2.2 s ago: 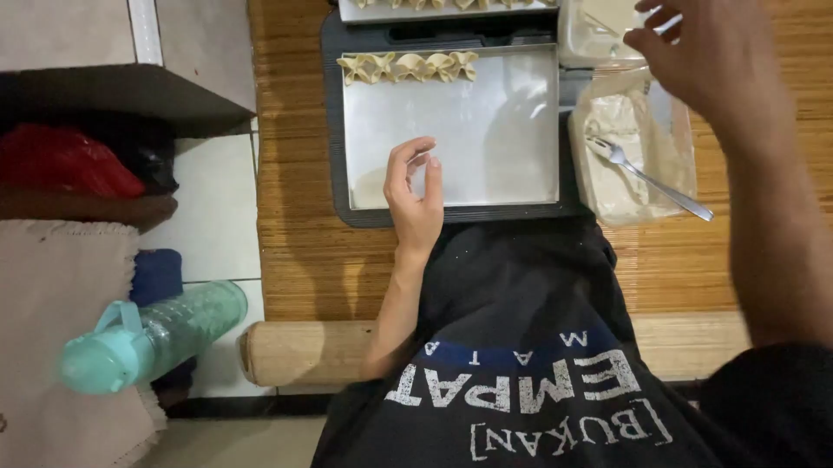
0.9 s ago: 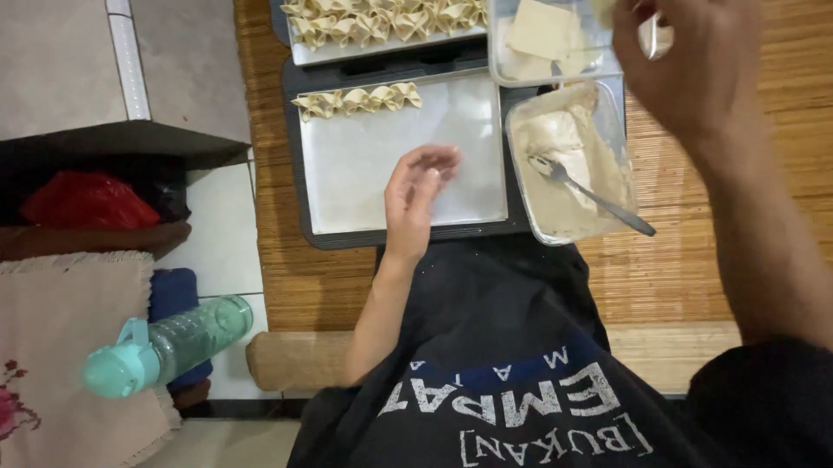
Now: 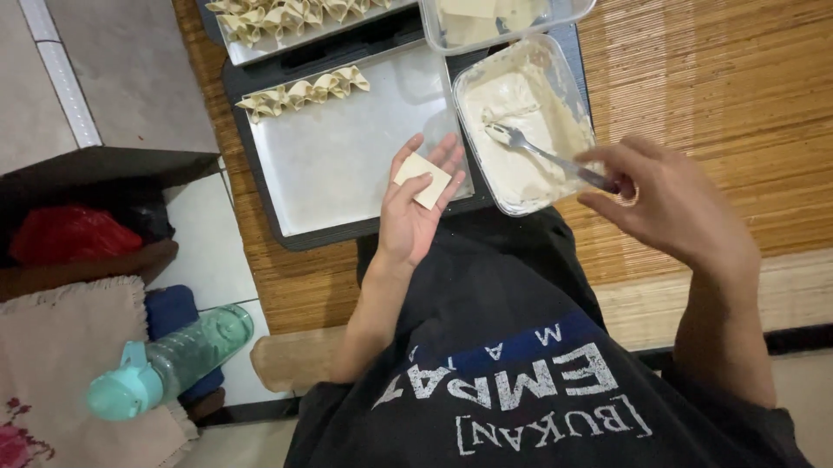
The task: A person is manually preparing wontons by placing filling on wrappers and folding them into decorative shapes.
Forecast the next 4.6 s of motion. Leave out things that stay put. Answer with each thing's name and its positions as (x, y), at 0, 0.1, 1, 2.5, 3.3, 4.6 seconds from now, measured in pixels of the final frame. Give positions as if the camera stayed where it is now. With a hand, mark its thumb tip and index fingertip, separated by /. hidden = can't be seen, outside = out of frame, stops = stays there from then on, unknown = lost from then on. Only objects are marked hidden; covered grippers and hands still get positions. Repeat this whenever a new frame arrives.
metal fork: (557, 159) (557, 159) (543, 142) (700, 29) (619, 66) (636, 97)
square wonton wrapper: (422, 179) (426, 184) (446, 193) (469, 124) (476, 110) (470, 110)
left hand: (427, 183)/(421, 137) (431, 188)/(420, 138) (451, 193)/(446, 150) (414, 118)/(478, 52) (450, 115)/(477, 52) (441, 122)/(470, 51)
right hand: (590, 201)/(584, 164) (593, 196)/(596, 144) (553, 130)/(550, 139) outside/(821, 39) (809, 9)/(751, 3) (769, 58)/(742, 61)

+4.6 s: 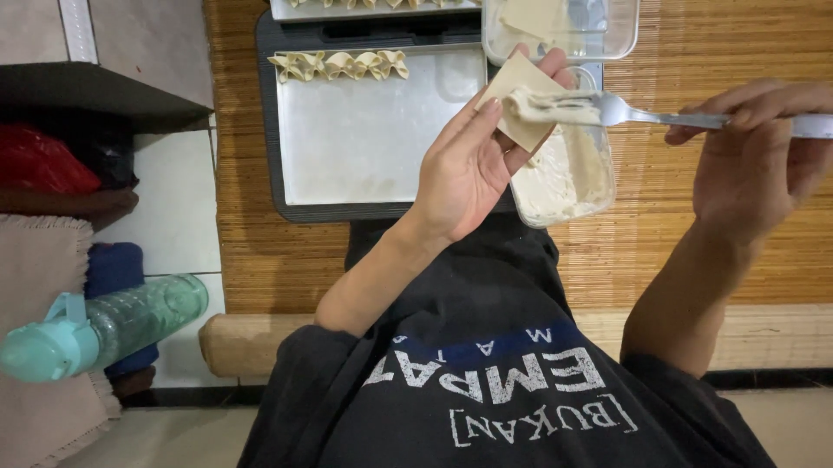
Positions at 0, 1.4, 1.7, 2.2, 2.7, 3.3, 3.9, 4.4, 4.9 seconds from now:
metal fork: (677, 120) (758, 87) (688, 97) (693, 104) (733, 95) (704, 83) (685, 87) (681, 84) (689, 103)
square wonton wrapper: (523, 101) (516, 96) (524, 99) (516, 100) (505, 95) (518, 97) (521, 99) (523, 97) (507, 93)
left hand: (500, 105)/(532, 48) (488, 101)/(519, 56) (493, 104)/(521, 58) (490, 106)/(519, 49) (479, 103)/(504, 47) (495, 113)/(512, 59) (514, 135)/(519, 68) (517, 143)/(518, 73) (509, 136)/(502, 39)
right hand: (773, 113)/(752, 112) outside/(816, 113) outside/(795, 103) (832, 113)/(788, 114) outside/(804, 113) outside/(803, 101) outside/(793, 99) outside/(791, 88) (830, 113)/(784, 106)

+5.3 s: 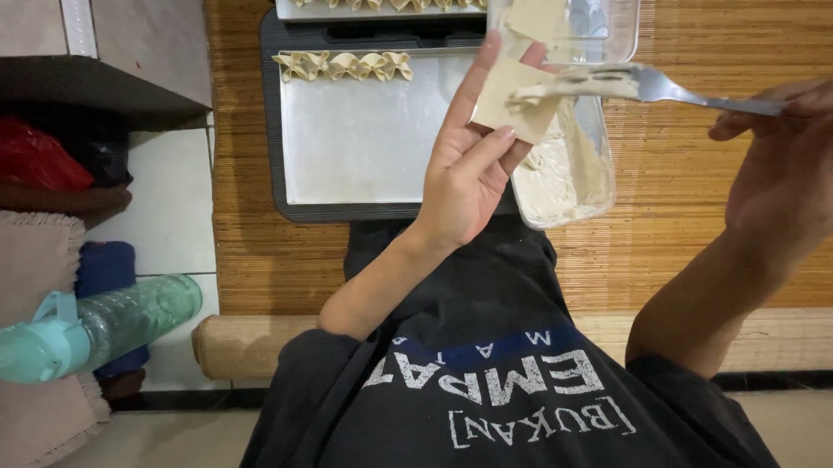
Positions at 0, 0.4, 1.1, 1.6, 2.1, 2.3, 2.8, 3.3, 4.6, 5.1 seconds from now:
metal fork: (703, 100) (712, 102) (705, 120) (714, 104) (695, 128) (702, 125) (754, 88) (703, 122) hidden hidden
square wonton wrapper: (517, 100) (555, 108) (543, 101) (549, 97) (537, 90) (534, 90) (569, 96) (552, 94) (526, 90) (528, 92)
left hand: (514, 137)/(497, 41) (531, 137)/(524, 106) (537, 150)/(507, 113) (525, 127)/(512, 60) (513, 121)/(500, 43) (509, 117)/(496, 42) (527, 129)/(526, 103) (516, 112)/(526, 72) (494, 107)/(510, 73) (500, 105)/(515, 75)
right hand: outside/(798, 105) outside/(803, 108) (815, 152)/(797, 141) outside/(811, 113) (784, 149)/(775, 130) (802, 135)/(799, 121) outside (821, 142)/(797, 135) unknown

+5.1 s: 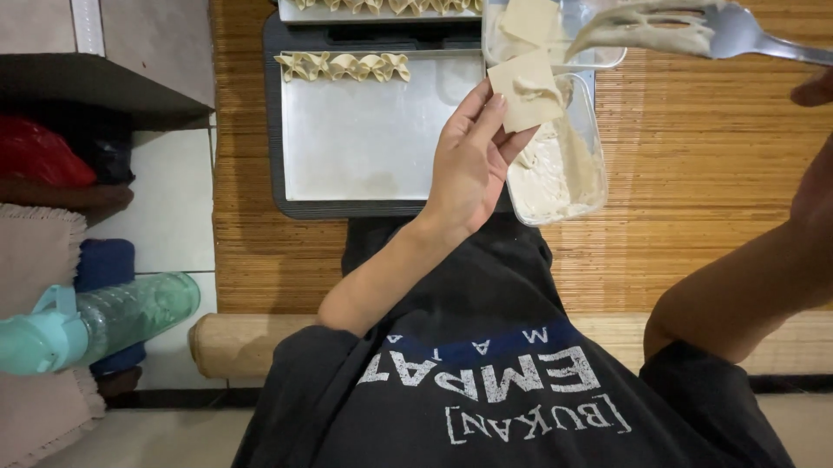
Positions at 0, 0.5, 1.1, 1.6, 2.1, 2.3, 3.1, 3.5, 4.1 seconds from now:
metal fork: hidden hidden (629, 149) (635, 152) (655, 140) stops
square wonton wrapper: (526, 91) (518, 78) (497, 95) (495, 106) (496, 120) (502, 121) (505, 116) (511, 116) (508, 107)
left hand: (499, 104)/(514, 75) (491, 101)/(495, 48) (493, 148)/(462, 71) (501, 144)/(466, 77) (506, 146)/(459, 103) (511, 143)/(457, 107) (506, 130)/(455, 83) (515, 131)/(466, 79) (518, 123)/(469, 61)

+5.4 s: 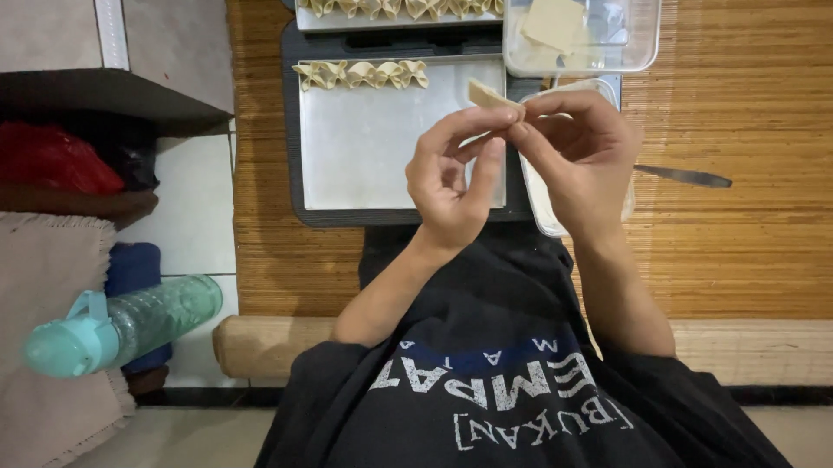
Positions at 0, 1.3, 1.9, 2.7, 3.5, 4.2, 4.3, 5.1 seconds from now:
square wonton wrapper: (497, 101) (521, 101) (518, 97) (522, 102) (510, 120) (501, 122) (502, 122) (505, 130)
left hand: (501, 147)/(480, 114) (512, 134)/(512, 121) (502, 124)/(502, 110) (480, 123)/(493, 111) (521, 177)/(484, 90) (515, 170)/(467, 82) (516, 170)/(461, 79) (517, 169)/(443, 63)
right hand: (514, 132)/(536, 112) (511, 122)/(524, 114) (520, 120)/(525, 109) (556, 111)/(550, 112) (545, 127)/(540, 117) (533, 137)/(538, 124) (533, 138)/(539, 123) (530, 146)/(537, 94)

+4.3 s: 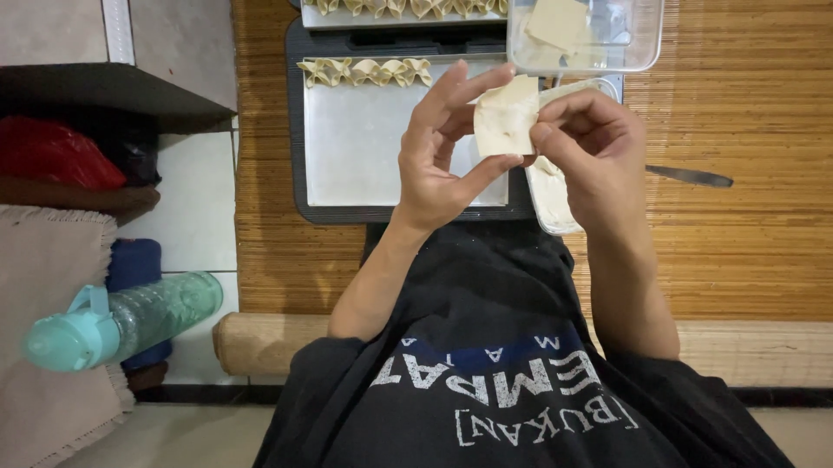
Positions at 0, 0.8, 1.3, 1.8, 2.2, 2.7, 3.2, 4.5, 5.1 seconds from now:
square wonton wrapper: (506, 118) (509, 126) (504, 124) (508, 119) (503, 111) (506, 128) (506, 142) (513, 156) (517, 166)
left hand: (520, 167)/(465, 74) (521, 166)/(447, 58) (513, 144)/(455, 62) (506, 139)/(448, 60) (503, 131)/(434, 52) (506, 149)/(455, 69) (504, 155)/(464, 87) (507, 168)/(451, 103) (506, 174)/(468, 125)
right hand: (537, 135)/(543, 120) (535, 143)/(542, 90) (519, 139)/(532, 107) (520, 129)/(542, 94) (517, 124)/(542, 107) (529, 140)/(538, 127) (518, 158)/(531, 136) (530, 178)/(553, 152) (517, 181)/(579, 130)

